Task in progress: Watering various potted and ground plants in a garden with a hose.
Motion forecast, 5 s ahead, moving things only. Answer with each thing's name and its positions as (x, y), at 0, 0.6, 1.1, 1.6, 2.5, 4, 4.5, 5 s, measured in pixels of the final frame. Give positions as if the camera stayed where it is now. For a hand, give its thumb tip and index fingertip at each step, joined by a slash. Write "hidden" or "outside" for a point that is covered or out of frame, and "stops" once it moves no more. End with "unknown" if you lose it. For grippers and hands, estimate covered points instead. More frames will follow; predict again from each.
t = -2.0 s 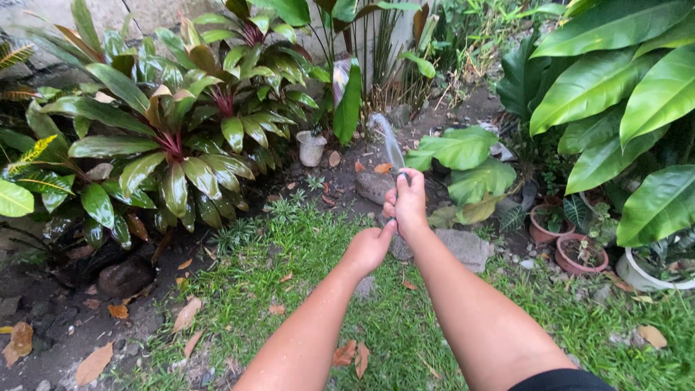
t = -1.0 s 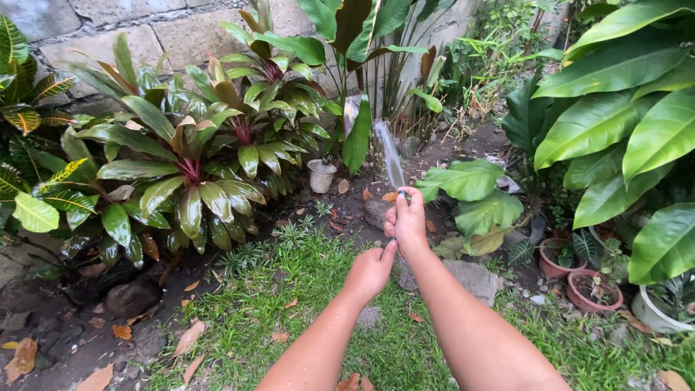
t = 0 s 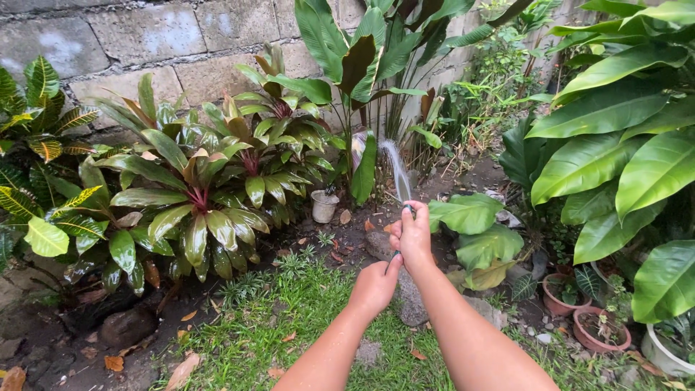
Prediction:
green garden hose: (393, 257) (379, 226) (371, 212) (368, 169) (416, 120) (455, 101) (472, 117) (480, 117)
left hand: (400, 256)/(392, 281) (385, 223)/(379, 242) (377, 204)/(374, 221) (373, 167)/(370, 197) (415, 128)/(415, 151) (458, 108)/(450, 127) (472, 126)/(464, 142) (479, 125)/(471, 140)
right hand: (406, 209)/(405, 205) (391, 172)/(390, 167) (383, 150)/(384, 144) (376, 112)/(378, 107) (412, 53)/(415, 53) (475, 3)/outside (499, 30)/(502, 27) (507, 29)/(510, 26)

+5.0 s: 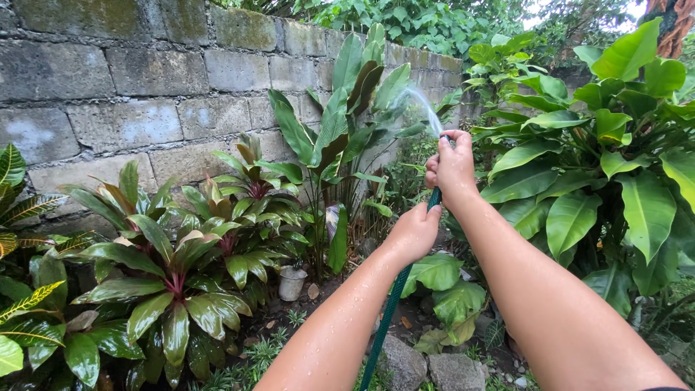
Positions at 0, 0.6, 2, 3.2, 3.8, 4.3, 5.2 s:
green garden hose: (434, 200) (413, 196) (386, 207) (451, 222) (447, 236) (443, 251) (438, 261)
left hand: (437, 206)/(430, 218) (418, 202)/(413, 216) (393, 213)/(389, 230) (457, 230)/(444, 243) (455, 244)/(446, 260) (450, 259)/(442, 277) (445, 269)/(436, 285)
right hand: (441, 139)/(442, 137) (413, 132)/(413, 129) (372, 151)/(371, 150) (461, 161)/(463, 159) (443, 178)/(442, 177) (437, 196)/(435, 194) (431, 209)/(431, 207)

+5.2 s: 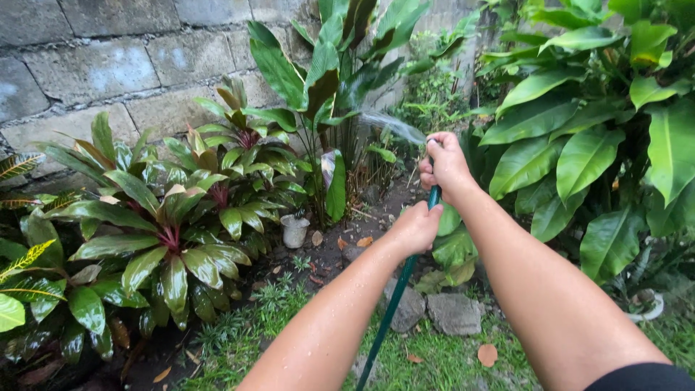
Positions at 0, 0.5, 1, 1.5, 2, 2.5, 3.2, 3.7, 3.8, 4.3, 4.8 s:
green garden hose: (433, 198) (435, 214) (444, 232) (446, 246) (451, 252) (449, 253) (447, 251) (443, 256) (442, 257) (436, 264) (419, 276)
left hand: (439, 205)/(430, 222) (441, 220)/(432, 239) (450, 241)/(439, 259) (452, 256)/(441, 269) (456, 261)/(444, 272) (455, 262)/(443, 273) (453, 260)/(441, 272) (448, 265)/(437, 276) (448, 266)/(436, 276) (442, 272)/(431, 283) (425, 283)/(418, 295)
right hand: (428, 142)/(428, 140) (433, 159)/(433, 158) (440, 179)/(440, 178) (442, 193)/(442, 192) (452, 199)/(452, 198) (451, 201)/(451, 199) (450, 197)/(449, 196) (445, 202)/(445, 200) (446, 202)/(446, 200) (436, 212)/(435, 209) (417, 224)/(416, 221)

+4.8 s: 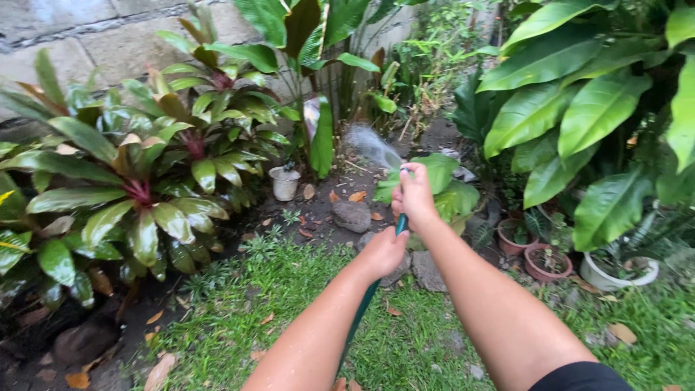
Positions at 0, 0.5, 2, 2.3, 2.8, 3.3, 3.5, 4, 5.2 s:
green garden hose: (401, 225) (422, 239) (434, 250) (441, 285) (447, 330) (463, 308) (484, 303) (479, 306) (503, 304)
left hand: (406, 232)/(398, 243) (426, 247)/(418, 252) (437, 265)/(428, 272) (432, 302)/(431, 320) (429, 349)/(422, 369) (453, 313)/(452, 340) (475, 311)/(472, 337) (474, 313)/(470, 339) (482, 217)/(487, 215)
right hand: (403, 171)/(403, 169) (439, 186)/(439, 181) (455, 187)/(457, 185) (457, 219)/(461, 217) (474, 258)/(477, 257) (488, 238)/(490, 237) (501, 238)/(501, 238) (493, 249)/(494, 248) (505, 232)/(503, 229)

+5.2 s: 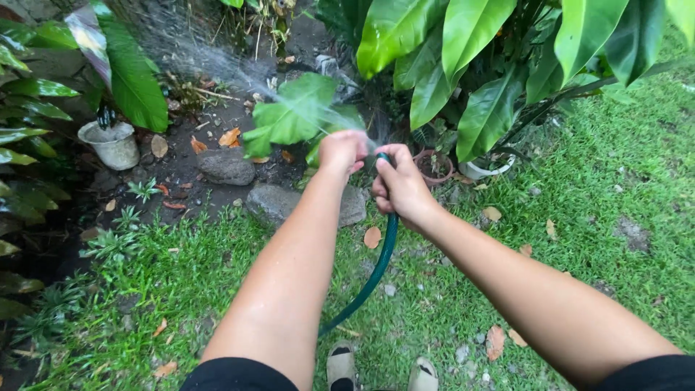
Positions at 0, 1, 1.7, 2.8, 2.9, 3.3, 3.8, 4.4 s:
left hand: (359, 139)/(364, 134) (298, 153)/(310, 151) (331, 166)/(341, 166) (316, 162)/(331, 158) (319, 162)/(332, 158) (329, 170)/(341, 166) stops
right hand: (380, 161)/(378, 156) (416, 181)/(418, 179) (398, 178)/(400, 174) (388, 174)/(389, 170) (389, 175)/(391, 170) (396, 180)/(396, 175) (402, 181)/(404, 177) (408, 186)/(407, 182)

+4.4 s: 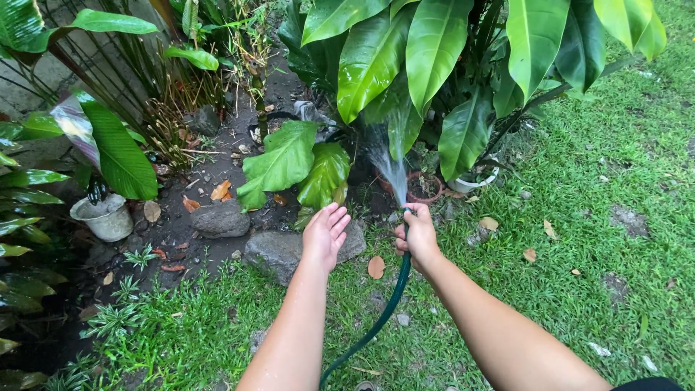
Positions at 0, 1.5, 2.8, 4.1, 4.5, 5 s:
green garden hose: (404, 273) (378, 284) (413, 298) (411, 303) (424, 306) (455, 311)
left hand: (325, 209)/(336, 203) (305, 215)/(317, 208) (337, 227)/(349, 224) (350, 218)/(361, 214) (363, 211)/(375, 207) (378, 214)/(389, 210)
right hand: (407, 212)/(405, 208) (362, 219)/(357, 217) (426, 239)/(424, 236) (429, 239)/(429, 234) (439, 245)/(438, 241) (484, 255)/(482, 251)

